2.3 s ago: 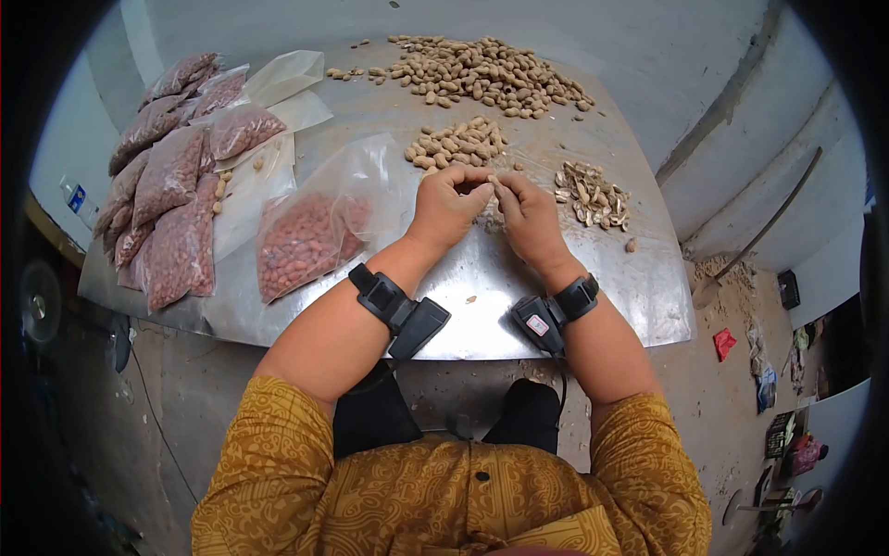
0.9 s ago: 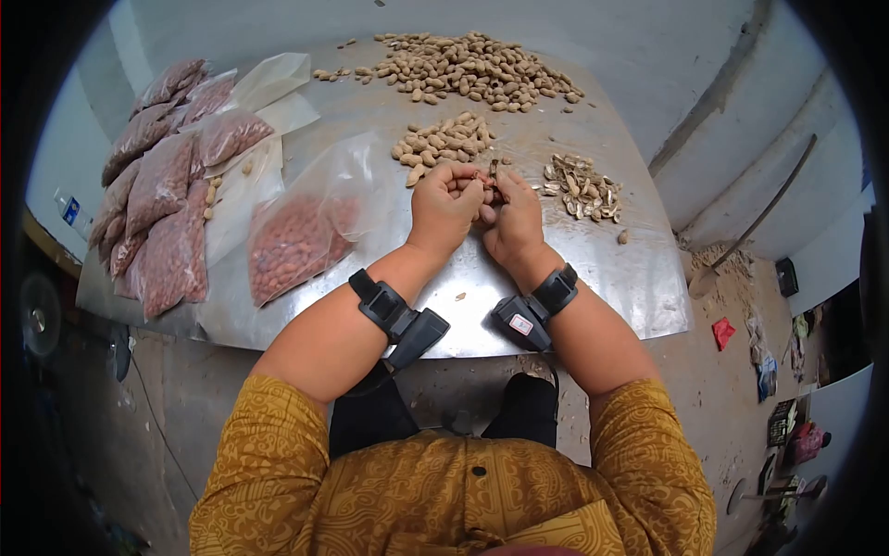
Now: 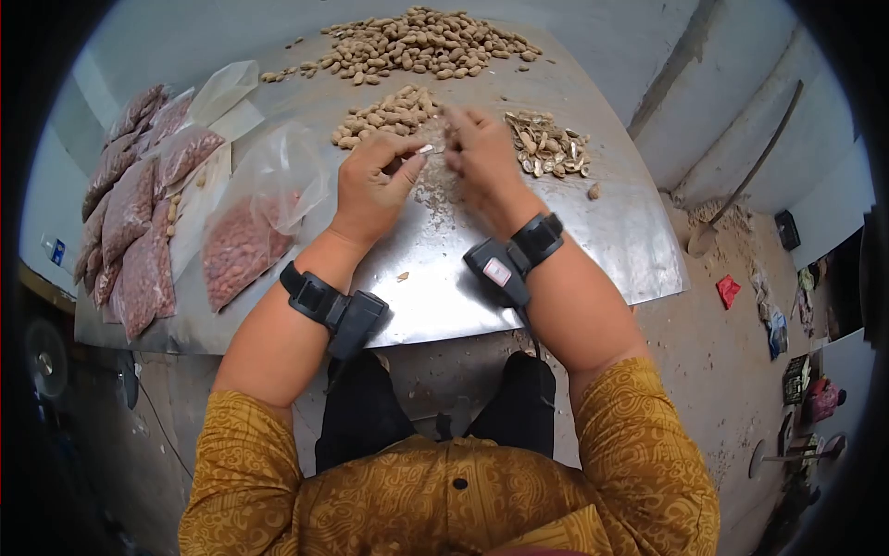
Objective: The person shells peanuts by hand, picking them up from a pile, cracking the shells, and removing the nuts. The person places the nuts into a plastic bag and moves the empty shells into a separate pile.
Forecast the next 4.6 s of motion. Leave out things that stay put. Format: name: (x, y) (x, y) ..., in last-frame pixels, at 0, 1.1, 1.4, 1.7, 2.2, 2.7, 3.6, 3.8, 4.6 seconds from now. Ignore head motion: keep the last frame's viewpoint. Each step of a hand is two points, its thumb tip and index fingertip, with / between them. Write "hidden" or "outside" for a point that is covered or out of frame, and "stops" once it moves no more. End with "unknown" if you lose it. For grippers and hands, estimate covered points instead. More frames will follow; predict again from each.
tan peanut pod: hidden (404, 169) (378, 150) (414, 140) (435, 122) (420, 128) (419, 140) (411, 137) (411, 140)
left hand: (416, 159)/(419, 147) (401, 178)/(400, 162) (394, 159)/(388, 144) (406, 153)/(403, 136) (425, 126)/(428, 118) (426, 137)/(424, 119) (427, 142)/(430, 142) (419, 145)/(426, 143) (419, 139)/(430, 143)
right hand: (449, 112)/(439, 125) (458, 115)/(454, 118) (444, 125)/(440, 128) (433, 129)/(425, 137) (450, 124)/(435, 110) (431, 133)/(426, 122) (423, 136)/(411, 144) (416, 134)/(403, 144) (419, 141)/(405, 137)

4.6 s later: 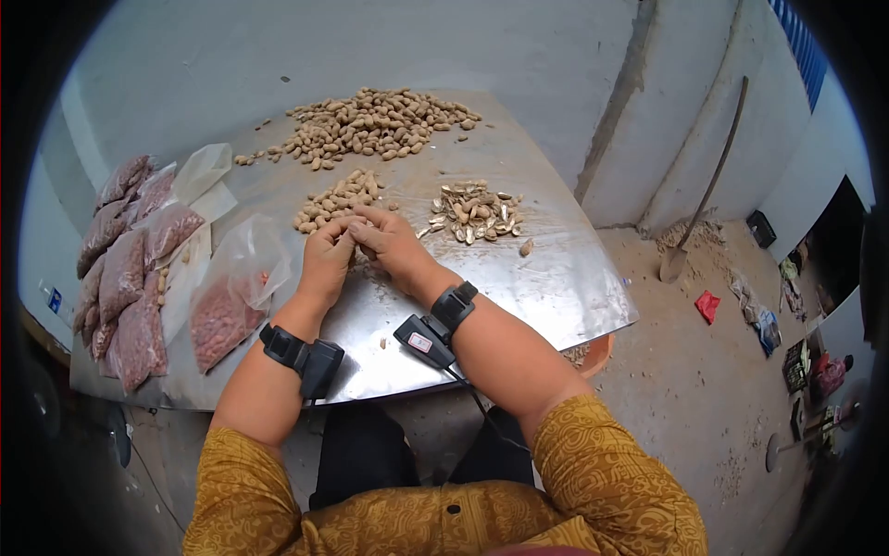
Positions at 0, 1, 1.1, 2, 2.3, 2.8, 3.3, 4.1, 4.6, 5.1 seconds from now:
tan peanut pod: (349, 227) (345, 228) (347, 230) (362, 204) (365, 210) (348, 218) (346, 211) (344, 205) (354, 208) hidden
left hand: (355, 225)/(366, 226) (358, 234)/(366, 231) (357, 230)/(367, 228) (358, 208)/(359, 217) (361, 213)/(361, 218) (344, 211)/(355, 224) (343, 210)/(357, 222) (341, 209)/(352, 217) (348, 209)/(361, 215) (355, 217)/(361, 220)
right hand: (354, 227)/(344, 224) (352, 232)/(350, 233) (350, 230)/(349, 231) (368, 205)/(359, 209) (372, 207)/(362, 212) (353, 218)/(342, 211) (345, 214)/(342, 207) (352, 210)/(348, 209) (362, 214)/(356, 214) (367, 215)/(362, 214)

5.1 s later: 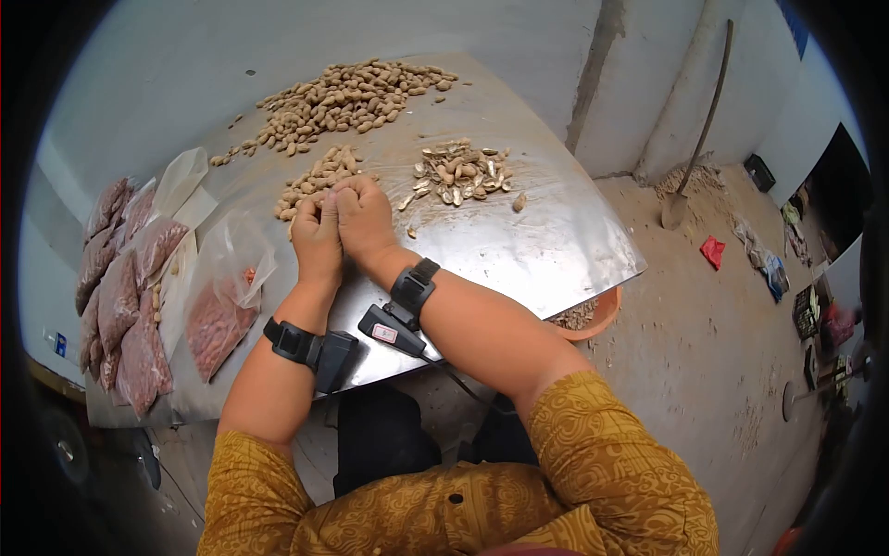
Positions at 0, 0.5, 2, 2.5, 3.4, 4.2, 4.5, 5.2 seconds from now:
right hand: (342, 191)/(337, 191) (344, 185)/(337, 186) (341, 183)/(333, 183) (356, 184)/(341, 176) (328, 193)/(320, 191) (329, 195)/(319, 186) (329, 199)/(319, 191) (345, 184)/(337, 191)

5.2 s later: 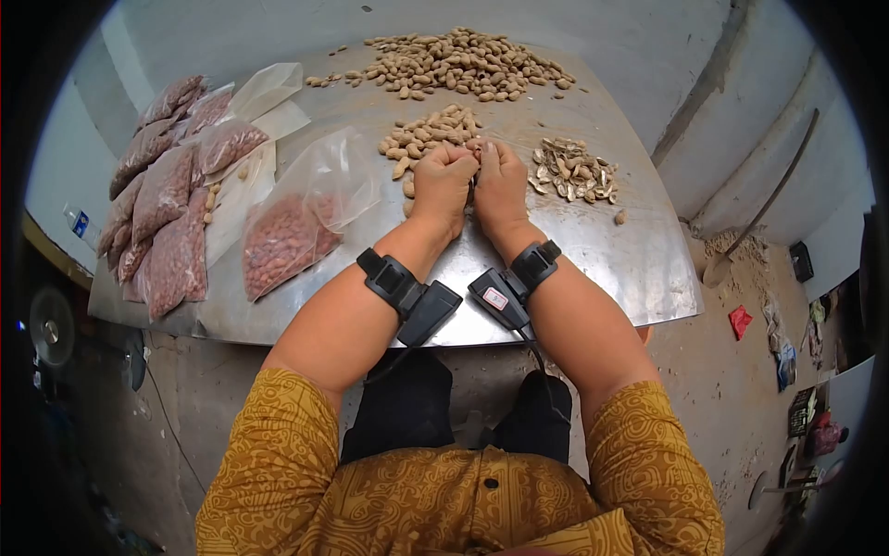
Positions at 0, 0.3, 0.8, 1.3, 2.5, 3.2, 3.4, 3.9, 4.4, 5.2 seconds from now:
left hand: (475, 156)/(472, 151) (473, 154)/(474, 147) (475, 157)/(480, 150) (471, 155)/(469, 145) (481, 149)/(480, 129) (470, 170)/(462, 169) (469, 179)/(464, 167) (473, 175)/(464, 158) (382, 132)/(409, 125) (379, 131)/(409, 127)
right hand: (488, 144)/(473, 147) (490, 142)/(475, 147) (493, 138)/(483, 149) (497, 138)/(483, 152) (540, 139)/(495, 129) (508, 151)/(501, 136) (500, 113)/(491, 110) (356, 103)/(355, 109) (482, 166)/(481, 158) (463, 160)/(454, 155)

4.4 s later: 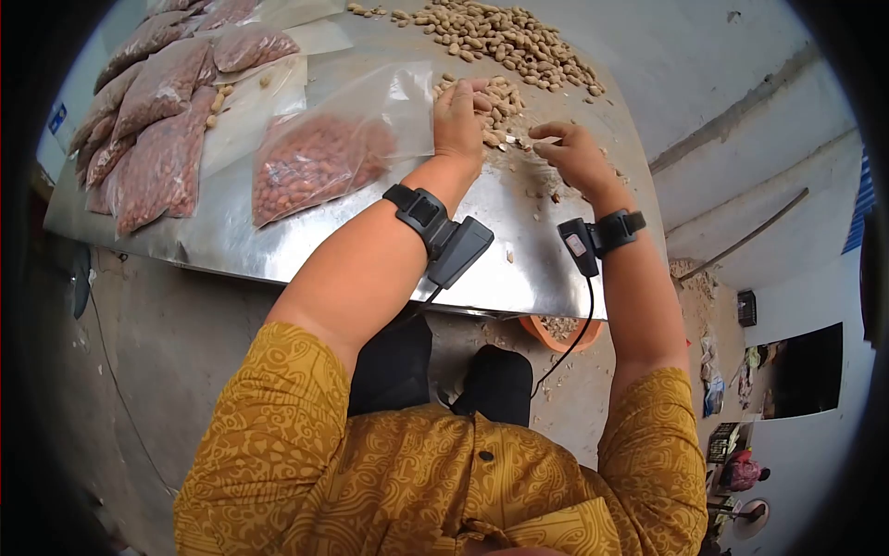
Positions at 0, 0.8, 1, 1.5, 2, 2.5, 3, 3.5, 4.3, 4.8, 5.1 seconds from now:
tan peanut pod: hidden hidden (498, 131) (535, 122) (552, 137) (541, 145) (539, 138) (543, 136) (550, 127) hidden hidden
left hand: (462, 82)/(488, 85) (462, 80)/(488, 87) (470, 84)/(488, 85) (508, 106)/(509, 99) (554, 149)/(557, 139) (540, 146)/(536, 149) (538, 140)/(530, 148) (537, 123)/(539, 139) (531, 124)/(539, 136) (541, 161)/(537, 138) (484, 163)/(475, 149)
right hand: (538, 146)/(535, 138) (518, 134)/(508, 126) (510, 137)/(496, 127) (540, 130)/(534, 122) (566, 131)/(546, 109) (543, 148)/(524, 131) (538, 148)/(525, 126) (533, 146)/(534, 127) (555, 127)/(546, 139) (571, 134)/(564, 121) (575, 131)/(567, 121)

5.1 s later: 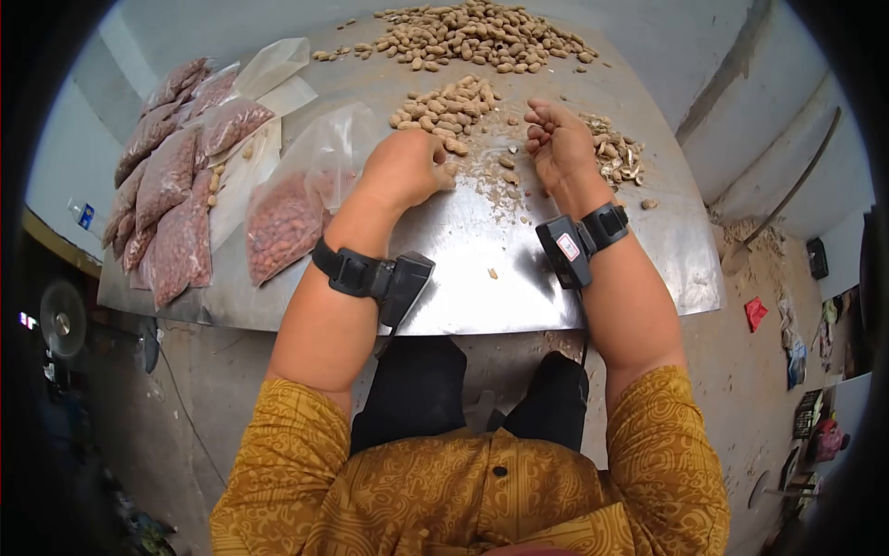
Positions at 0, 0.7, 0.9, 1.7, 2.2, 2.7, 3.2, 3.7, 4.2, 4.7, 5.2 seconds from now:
tan peanut pod: (450, 168) (472, 132) (482, 115) (468, 113) (475, 116) (506, 107) (514, 106) (564, 99) hidden hidden hidden
tan peanut pod: hidden hidden hidden hidden hidden hidden hidden hidden (460, 125) (477, 115) (479, 122)
left hand: (446, 178)/(435, 165) (476, 146)/(470, 132) (476, 123)/(475, 117) (477, 119)/(480, 112) (469, 117)/(475, 118) (491, 132)/(494, 111) (501, 144)/(514, 119) (451, 135)/(448, 114) (461, 138)/(460, 125) (474, 116)/(480, 112) (484, 120)/(489, 124)
right hand: (540, 109)/(532, 101) (479, 132)/(472, 132) (491, 124)/(481, 114) (476, 123)/(466, 129) (478, 127)/(478, 140) (512, 109)/(495, 120) (521, 110)/(499, 114) (564, 97)/(563, 103) (536, 102)/(526, 96) (484, 121)/(475, 123) (473, 131)/(467, 125)

